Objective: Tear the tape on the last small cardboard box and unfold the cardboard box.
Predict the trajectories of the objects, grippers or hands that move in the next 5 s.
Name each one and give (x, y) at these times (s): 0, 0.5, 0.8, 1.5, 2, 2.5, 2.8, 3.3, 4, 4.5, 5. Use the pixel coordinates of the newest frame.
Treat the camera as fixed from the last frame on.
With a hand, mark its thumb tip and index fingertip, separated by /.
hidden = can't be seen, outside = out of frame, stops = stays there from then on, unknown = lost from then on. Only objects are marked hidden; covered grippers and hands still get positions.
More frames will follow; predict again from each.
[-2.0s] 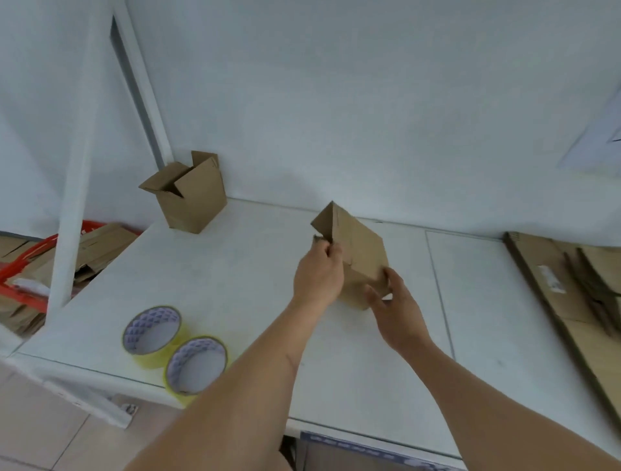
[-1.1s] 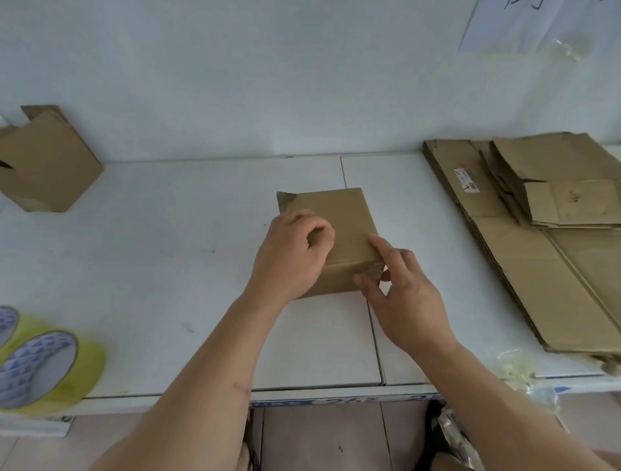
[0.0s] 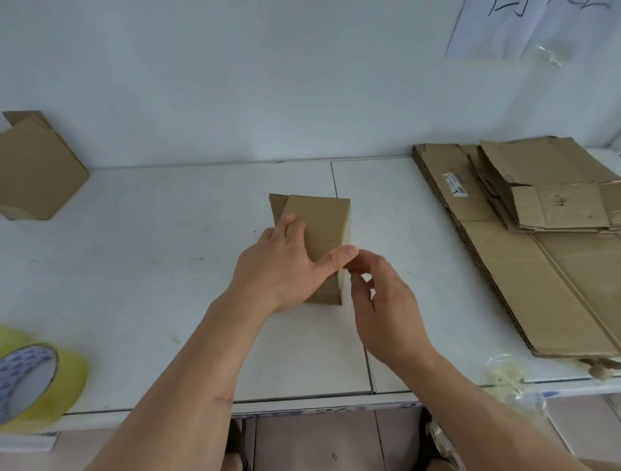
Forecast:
small brown cardboard box: (315, 245) (307, 266) (287, 251) (296, 249) (321, 269) (323, 274) (331, 276) (336, 277) (337, 278) (317, 269) (317, 274)
left hand: (348, 245)/(302, 218) (294, 266)/(307, 227) (263, 230)/(278, 216) (288, 199)/(282, 218) (306, 210)/(304, 204) (307, 187)/(321, 220) (319, 184)/(330, 221) (335, 185)/(327, 224) (338, 191)/(329, 226) (313, 169)/(308, 222) (321, 172)/(310, 222)
right hand: (358, 276)/(349, 253) (344, 267)/(355, 235) (336, 267)/(341, 242) (334, 278)/(338, 258) (323, 281)/(350, 202) (339, 249)/(347, 210) (348, 237)/(355, 226) (359, 229)/(359, 231) (360, 234)/(366, 233) (365, 248)/(360, 234) (363, 250)/(359, 248)

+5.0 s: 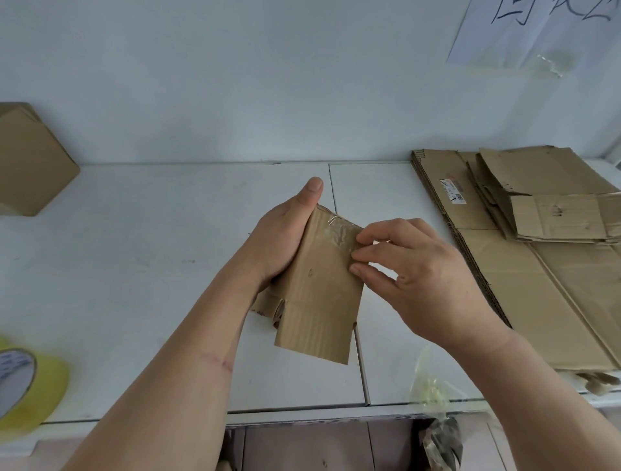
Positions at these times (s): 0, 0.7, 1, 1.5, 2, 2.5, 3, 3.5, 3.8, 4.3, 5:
small brown cardboard box: (312, 282) (323, 291) (324, 288) (330, 294) (329, 296) (327, 295) (313, 296) (299, 291) (294, 285) (297, 283) (302, 285)
strip of clear tape: (340, 233) (340, 233) (340, 233) (340, 233) (352, 245) (363, 255) (335, 250) (328, 289) (292, 301) (290, 299) (277, 271)
left hand: (319, 176)/(307, 227) (330, 192)/(335, 233) (331, 191)/(324, 243) (342, 198)/(318, 240) (339, 199)/(316, 240) (339, 200)/(314, 239) (323, 192)/(306, 241) (316, 283)/(314, 255) (279, 255)/(298, 257) (309, 297)/(304, 285) (288, 281)/(285, 288)
right hand: (361, 258)/(356, 255) (368, 261)/(370, 267) (366, 261)/(372, 267) (375, 279)/(379, 280) (379, 270)/(380, 275) (376, 266)/(381, 266) (363, 256)/(358, 256) (353, 282)/(350, 287) (325, 295)/(325, 302) (323, 285)/(319, 290) (310, 289)/(301, 270)

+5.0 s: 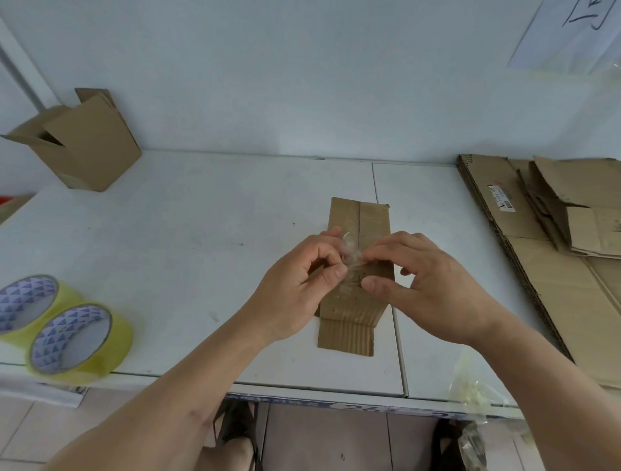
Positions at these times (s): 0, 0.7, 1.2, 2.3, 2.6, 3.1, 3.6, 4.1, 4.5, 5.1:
small brown cardboard box: (353, 274) (362, 274) (376, 282) (395, 284) (389, 285) (402, 285) (409, 286) (403, 280) (405, 276) (398, 270)
strip of clear tape: (349, 253) (381, 223) (398, 235) (443, 244) (440, 245) (479, 222) (471, 242) (465, 243) (465, 247) (456, 249)
left hand: (339, 269)/(336, 275) (365, 280)/(349, 235) (359, 283)/(370, 240) (363, 278)/(377, 251) (360, 276)/(377, 251) (367, 276)/(387, 259) (420, 312)/(404, 263) (390, 287)/(414, 260) (384, 269)/(416, 271) (459, 303)/(407, 273)
right hand: (363, 277)/(354, 260) (384, 232)/(381, 225) (407, 233)/(402, 226) (442, 230)/(444, 233) (424, 242)/(421, 266) (461, 223)/(469, 223) (461, 229)/(449, 265) (461, 244)/(451, 254) (459, 249)/(442, 255) (453, 247)/(439, 244)

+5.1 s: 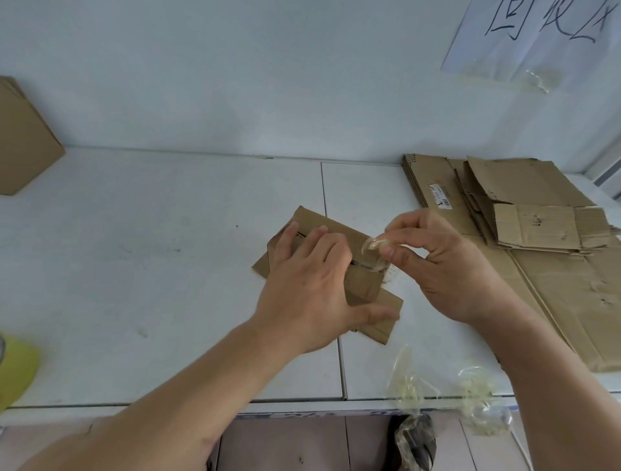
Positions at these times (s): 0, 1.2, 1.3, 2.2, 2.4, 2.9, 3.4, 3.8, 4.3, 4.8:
strip of clear tape: (374, 250) (362, 268) (363, 264) (351, 272) (347, 280) (370, 237) (383, 217) (343, 239) (355, 241) (341, 256)
left hand: (388, 302)/(342, 274) (334, 294)/(327, 260) (331, 294)/(327, 264) (330, 295)/(326, 264) (329, 295)/(328, 263) (328, 296)/(320, 271) (357, 273)/(337, 239) (353, 281)/(332, 239) (353, 281)/(333, 241) (353, 282)/(332, 233)
right hand: (383, 246)/(370, 244) (373, 262)/(355, 267) (379, 254)/(356, 262) (349, 291)/(348, 275) (353, 285)/(350, 285) (360, 239)/(366, 260) (373, 217)/(366, 221) (344, 239)/(336, 243) (364, 243)/(362, 239) (338, 260)/(343, 261)

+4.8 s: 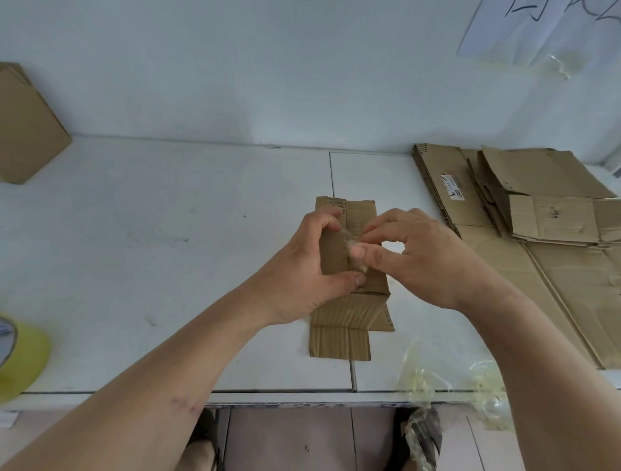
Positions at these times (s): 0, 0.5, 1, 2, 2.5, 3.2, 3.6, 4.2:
small brown cardboard box: (348, 274) (351, 276) (355, 285) (378, 298) (372, 299) (361, 298) (365, 309) (361, 318)
strip of clear tape: (353, 247) (381, 225) (427, 222) (429, 215) (412, 236) (433, 364) (407, 385) hidden
left hand: (364, 274)/(343, 223) (365, 277)/(346, 236) (369, 282)/(348, 243) (416, 323)/(382, 277) (391, 317)/(380, 275) (380, 293)/(369, 270) (418, 293)/(372, 278) (419, 278)/(378, 276)
right hand: (350, 250)/(355, 252) (403, 213)/(387, 214) (440, 207)/(434, 207) (438, 208)/(429, 230) (420, 222)/(412, 223) (410, 357)/(409, 358) (380, 403)/(394, 369) (379, 375)/(403, 390)

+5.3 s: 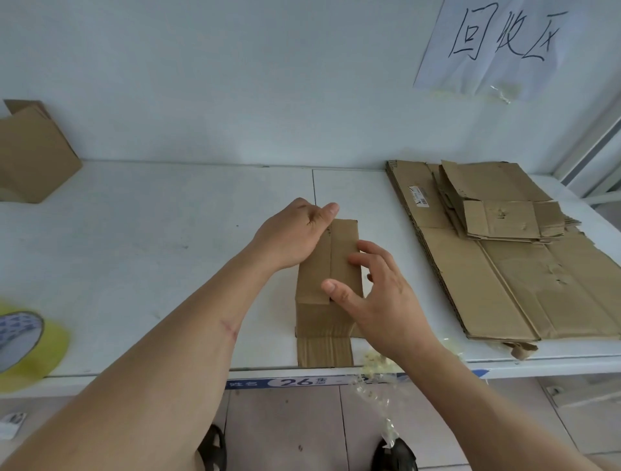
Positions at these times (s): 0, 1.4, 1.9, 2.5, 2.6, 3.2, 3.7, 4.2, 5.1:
small brown cardboard box: (328, 286) (309, 276) (316, 277) (315, 274) (307, 268) (284, 270) (256, 281) (255, 270) (268, 282)
left hand: (335, 201)/(324, 225) (280, 208)/(281, 216) (306, 243)/(281, 226) (296, 202)/(280, 219) (287, 192)/(274, 224) (292, 203)/(273, 224) (268, 210)/(259, 230) (232, 230)/(239, 231) (284, 238)/(263, 230)
right hand: (326, 281)/(347, 254) (303, 275)/(333, 236) (349, 229)/(351, 246) (334, 234)/(346, 229) (323, 240)/(339, 226) (278, 242)/(320, 207) (249, 253)/(251, 232) (256, 257)/(315, 233) (251, 301)/(283, 262)

